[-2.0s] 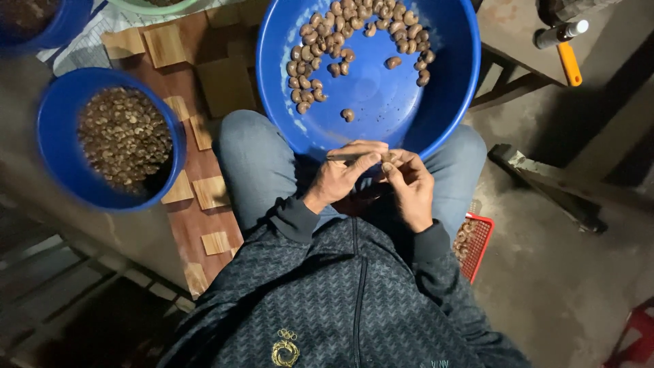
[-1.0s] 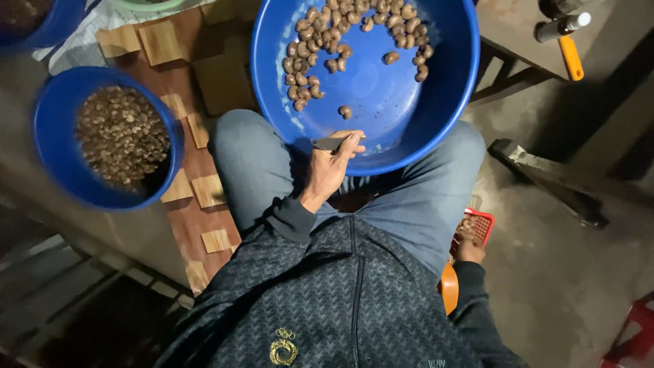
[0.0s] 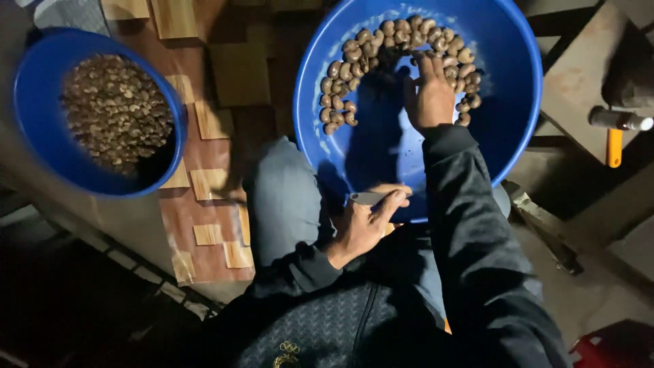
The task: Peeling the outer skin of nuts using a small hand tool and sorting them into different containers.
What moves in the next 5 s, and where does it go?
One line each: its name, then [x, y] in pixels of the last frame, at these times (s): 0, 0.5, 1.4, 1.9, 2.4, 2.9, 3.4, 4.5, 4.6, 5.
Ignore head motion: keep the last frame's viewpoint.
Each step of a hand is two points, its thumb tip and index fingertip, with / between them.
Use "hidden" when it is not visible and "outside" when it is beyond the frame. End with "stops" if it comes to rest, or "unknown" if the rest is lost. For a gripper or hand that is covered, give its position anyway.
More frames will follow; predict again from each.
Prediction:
small metal peeling knife: [374, 196] [366, 186] [372, 244] [372, 239] [372, 239] [375, 246] stops
left hand: [400, 198]/[408, 195] [391, 184]/[399, 178] [403, 249]/[412, 242] [397, 244]/[408, 238] [399, 242]/[406, 235] [403, 248]/[411, 242] [399, 240]/[406, 233] [400, 248]/[409, 242] [399, 247]/[410, 240] [402, 248]/[414, 241]
right hand: [413, 81]/[414, 54] [403, 62]/[403, 39] [412, 247]/[419, 225] [413, 246]/[417, 227] [419, 242]/[413, 224] [413, 246]/[412, 222] [415, 246]/[411, 224] [415, 249]/[412, 226] [417, 248]/[411, 228] [425, 247]/[418, 231]

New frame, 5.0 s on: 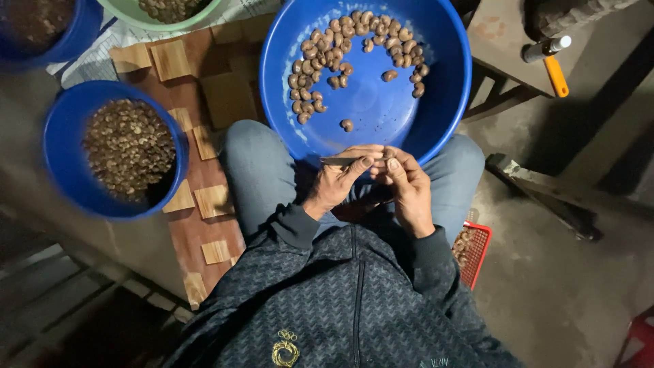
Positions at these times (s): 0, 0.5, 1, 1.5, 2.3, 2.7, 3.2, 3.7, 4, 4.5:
left hand: [368, 157]/[379, 150] [374, 160]/[383, 155] [376, 164]/[383, 162] [380, 164]/[386, 158] [377, 159]/[383, 158] [372, 158]/[378, 155] [361, 156]/[374, 151] [359, 154]/[372, 151] [362, 157]/[373, 151] [365, 154]/[374, 150]
right hand: [394, 160]/[387, 152] [399, 159]/[389, 151] [389, 162]/[389, 149] [378, 165]/[382, 159] [384, 164]/[380, 161] [373, 164]/[377, 158] [372, 166]/[378, 159] [382, 159]/[380, 158] stops

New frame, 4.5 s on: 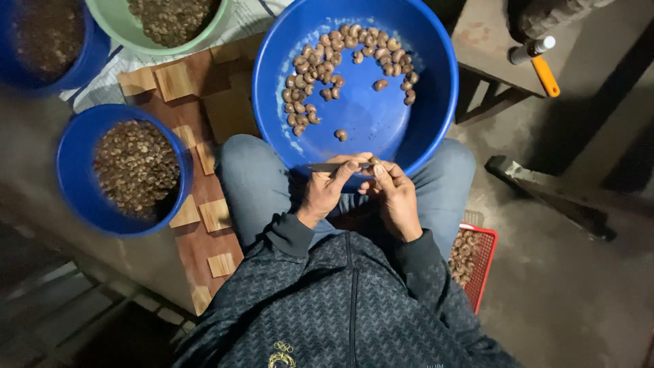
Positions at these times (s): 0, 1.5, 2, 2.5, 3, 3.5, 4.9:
small metal peeling knife: [335, 167] [333, 173] [334, 175] [308, 157] [321, 152] [300, 135] [341, 157]
brown cashew nut: [374, 162] [367, 172] [369, 175] [508, 184] hidden hidden hidden
brown cashew nut: [340, 135] [340, 135] [340, 135] [340, 135] [340, 135] hidden [370, 149]
left hand: [356, 164]/[364, 159] [351, 161]/[359, 158] [351, 177]/[362, 169] [333, 146]/[342, 148] [339, 142]/[348, 140] [302, 125]/[311, 112] [353, 151]/[371, 144]
right hand: [379, 166]/[373, 165] [378, 175]/[372, 175] [377, 177]/[368, 177] [518, 184]/[516, 185] [484, 231]/[481, 234] [373, 92]/[375, 83] [366, 156]/[372, 138]

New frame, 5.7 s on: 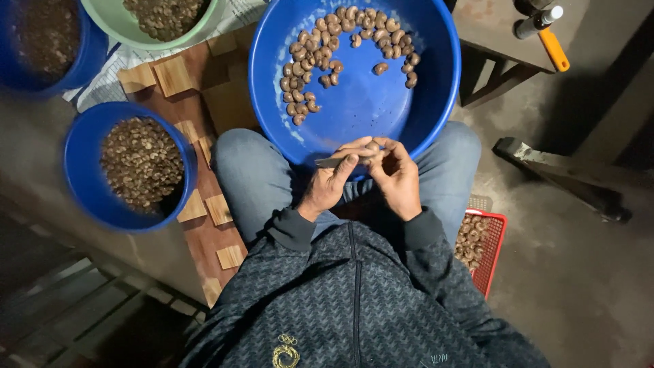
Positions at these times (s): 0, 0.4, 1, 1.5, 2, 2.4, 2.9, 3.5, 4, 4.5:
right hand: [367, 160]/[374, 141] [371, 165]/[376, 143] [366, 165]/[376, 147] [366, 165]/[378, 147] [363, 165]/[373, 148] [372, 163]/[373, 149] [381, 155]/[364, 154] [386, 154]/[367, 156] [375, 161]/[367, 162] [380, 158]/[371, 156]

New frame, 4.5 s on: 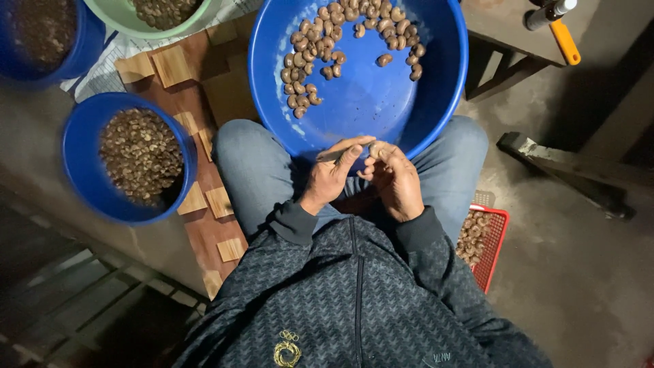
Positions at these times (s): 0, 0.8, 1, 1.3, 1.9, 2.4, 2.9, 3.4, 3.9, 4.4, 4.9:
small metal peeling knife: [342, 152] [344, 152] [340, 147] [334, 141] [302, 137] [285, 119] [304, 132] [324, 154] stops
brown cashew nut: [375, 150] [427, 152] [518, 183] hidden hidden hidden hidden hidden hidden hidden hidden
brown cashew nut: [327, 72] [327, 72] [327, 72] [327, 72] [327, 72] [317, 66] [365, 122] [374, 147] stops
left hand: [359, 148]/[370, 137] [355, 142]/[371, 139] [350, 137]/[366, 136] [343, 129]/[360, 135] [312, 124]/[320, 112] [293, 107]/[300, 91] [320, 118]/[333, 111] [343, 146]/[356, 141] stops
right hand: [382, 150]/[374, 148] [431, 153]/[428, 150] [519, 181]/[520, 179] [506, 225]/[505, 225] [378, 78]/[378, 69] [313, 76]/[305, 63] [354, 121]/[357, 107] [371, 154]/[371, 137] [373, 154]/[369, 137] [373, 156]/[372, 137] [374, 151]/[374, 139]

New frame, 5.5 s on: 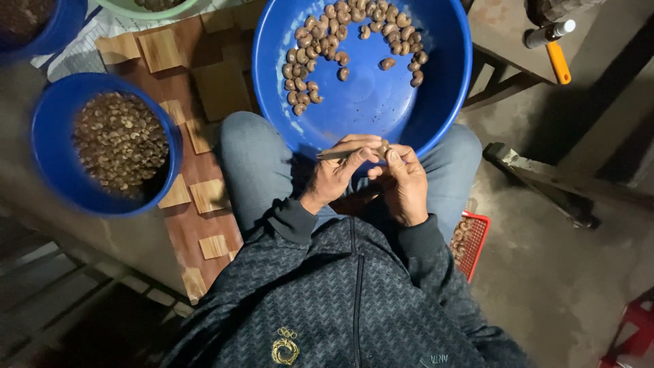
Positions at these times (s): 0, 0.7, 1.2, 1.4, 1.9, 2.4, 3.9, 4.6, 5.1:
right hand: [394, 153]/[389, 151] [395, 152]/[393, 158] [385, 156]/[387, 139] [384, 156]/[386, 143] [399, 148]/[391, 144] [399, 150]/[391, 151] [376, 163]/[385, 152] [390, 159]/[395, 146] [384, 164]/[390, 144]

